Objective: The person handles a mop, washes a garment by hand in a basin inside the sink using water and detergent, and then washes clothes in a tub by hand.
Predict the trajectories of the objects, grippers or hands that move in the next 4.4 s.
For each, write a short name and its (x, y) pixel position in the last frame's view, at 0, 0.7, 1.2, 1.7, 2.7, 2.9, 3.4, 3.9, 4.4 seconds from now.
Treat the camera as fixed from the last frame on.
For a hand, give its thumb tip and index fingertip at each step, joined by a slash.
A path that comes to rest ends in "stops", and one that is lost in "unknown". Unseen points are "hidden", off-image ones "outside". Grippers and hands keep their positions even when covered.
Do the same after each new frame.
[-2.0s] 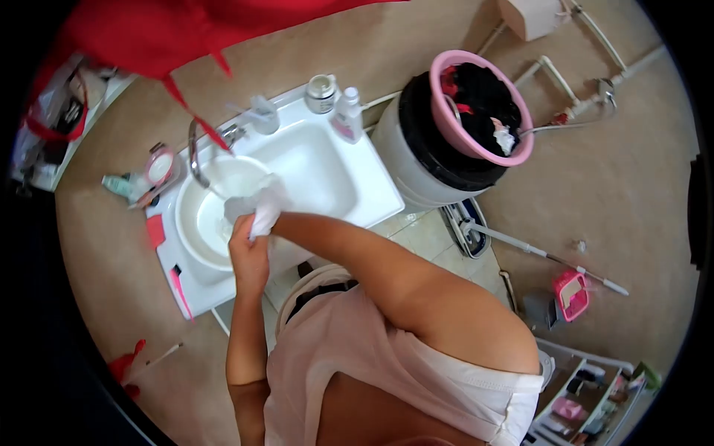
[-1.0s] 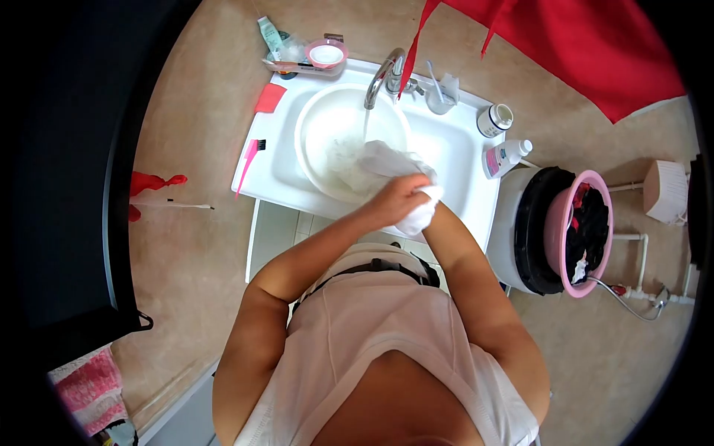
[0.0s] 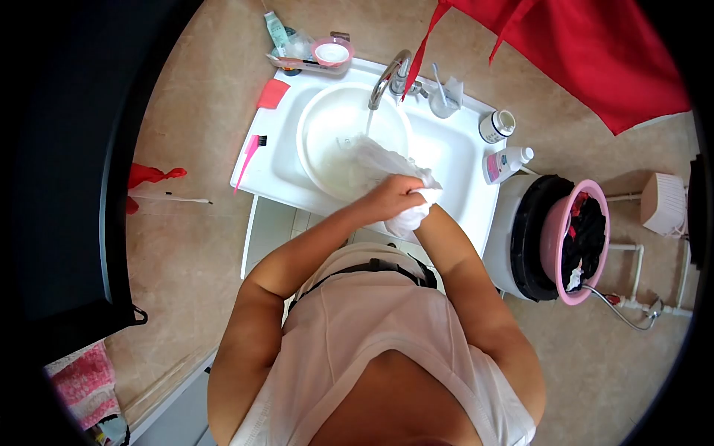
white garment: (395, 178) (359, 161) (404, 101) (368, 162) (353, 166) (351, 168) (360, 150) (361, 150) (353, 151)
left hand: (421, 199)/(421, 201) (302, 121)/(299, 127) (387, 136)/(371, 115) (359, 169)/(359, 134) (354, 155)/(355, 139) (354, 148)/(359, 134) (352, 115)/(356, 116) (374, 145)/(380, 128) (367, 141)/(365, 130)
right hand: (374, 147)/(363, 145) (408, 143)/(407, 153) (486, 53)/(458, 54) (385, 152)/(395, 130) (373, 151)/(375, 144) (371, 149)/(376, 142) (372, 126)/(369, 134) (365, 161)/(382, 144) (364, 157)/(374, 148)

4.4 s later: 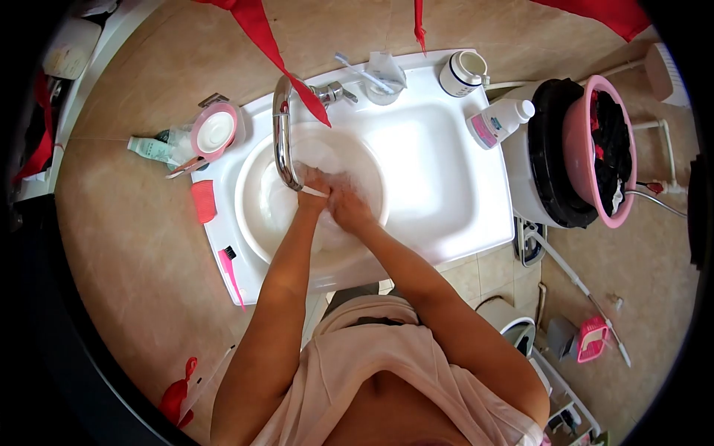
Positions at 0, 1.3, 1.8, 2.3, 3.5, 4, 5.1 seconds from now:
white garment: (318, 201) (341, 208) (329, 215) (333, 204) (328, 197) (325, 198) (314, 212)
white detergent bottle: (498, 123) (498, 123) (498, 123) (498, 123) (498, 123) (498, 123) (447, 99)
left hand: (324, 178)/(316, 167) (338, 187)/(330, 177) (362, 204)/(364, 195) (353, 213)/(350, 211) (355, 203)/(342, 177) (352, 189)/(341, 168) (351, 213)/(344, 200)
right hand: (333, 201)/(336, 181) (372, 177)/(374, 162) (377, 185)/(382, 159) (442, 169)/(405, 150) (440, 209)/(431, 193) (447, 215)/(444, 203) (435, 119)/(456, 105)

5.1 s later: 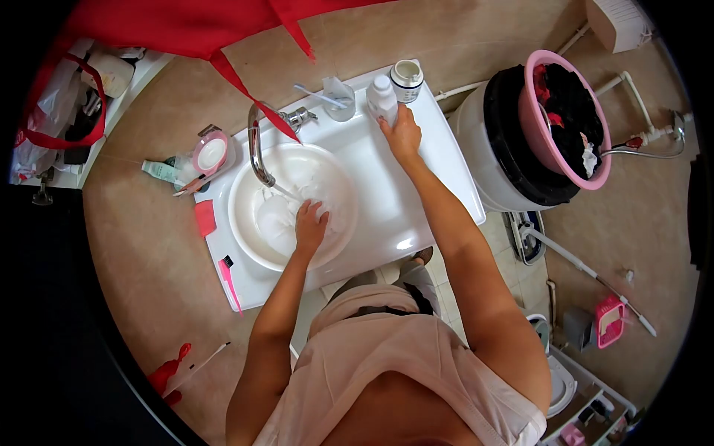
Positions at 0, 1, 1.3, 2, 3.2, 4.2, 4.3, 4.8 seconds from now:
white garment: (293, 214) (310, 214) (317, 204) stops
white detergent bottle: (383, 101) (365, 87) stops
chrome faucet lever: (302, 116) (302, 116) (302, 116) (307, 117) (321, 111) stops
left hand: (326, 214)/(319, 204) (325, 193)/(317, 183) (341, 160)/(340, 142) (326, 145)/(322, 127) (561, 140)/(570, 124) (569, 127)/(567, 108) (571, 129)/(566, 110) (565, 126)/(564, 109)
right hand: (381, 121)/(396, 106) (418, 179)/(419, 164) (484, 208)/(484, 199) (532, 226)/(533, 219) (569, 140)/(568, 122) (582, 122)/(588, 109) (578, 122)/(581, 110) (661, 128)/(674, 124)

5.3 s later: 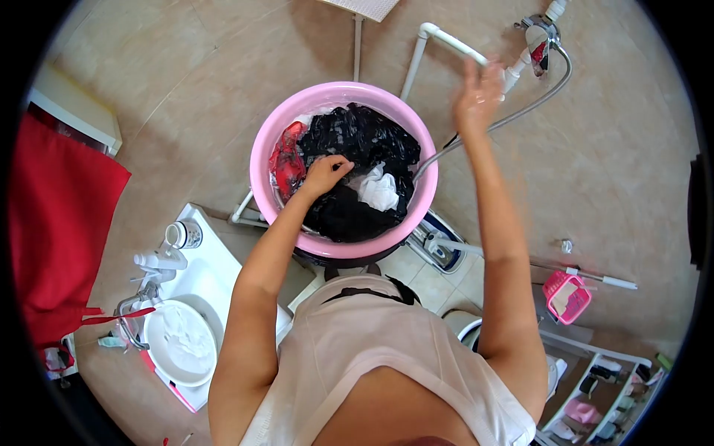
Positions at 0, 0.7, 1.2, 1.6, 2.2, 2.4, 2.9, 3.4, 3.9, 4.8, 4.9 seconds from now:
black garment: (357, 138) (354, 146) (342, 145) (346, 149) (342, 144) (342, 145) (355, 158) (356, 160) (352, 156) (362, 158) (364, 158)
left hand: (350, 168)/(346, 162) (358, 173)/(355, 146) (397, 157)/(390, 157) (388, 136)/(380, 130) (351, 181)/(345, 162) (346, 166)/(338, 159) (432, 166)/(407, 178) (326, 157)/(320, 154) (333, 167)/(337, 149) (344, 153)/(339, 154) (345, 150)/(332, 138)
right hand: (455, 84)/(469, 58) (363, 163)/(361, 154) (381, 141)/(370, 140) (381, 148)/(371, 147) (363, 167)/(358, 156) (360, 160)/(361, 151) (389, 153)/(370, 153) (397, 165)/(392, 146) (351, 163)/(357, 142) (387, 143)/(381, 128) (393, 143)/(387, 130)

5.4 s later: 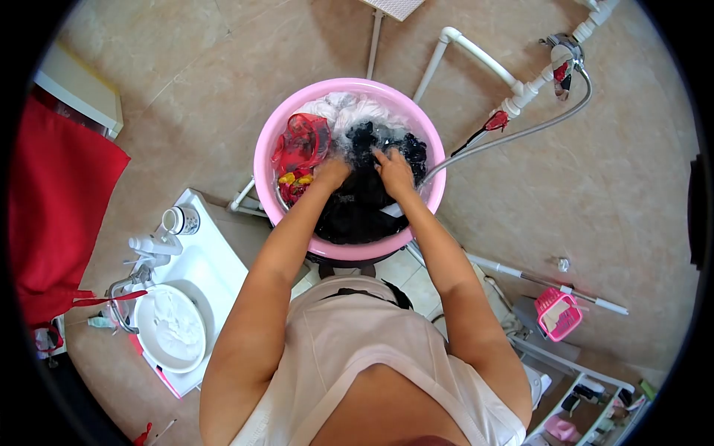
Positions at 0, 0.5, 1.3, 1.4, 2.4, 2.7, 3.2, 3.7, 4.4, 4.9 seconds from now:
black garment: (373, 165) (366, 167) (370, 81) (369, 100) (363, 178) (363, 178) (362, 184) (387, 165) (364, 151) (370, 152)
left hand: (347, 169)/(341, 155) (341, 160)/(341, 155) outside unknown
right hand: (379, 167)/(375, 150) (394, 156)/(393, 155) outside unknown

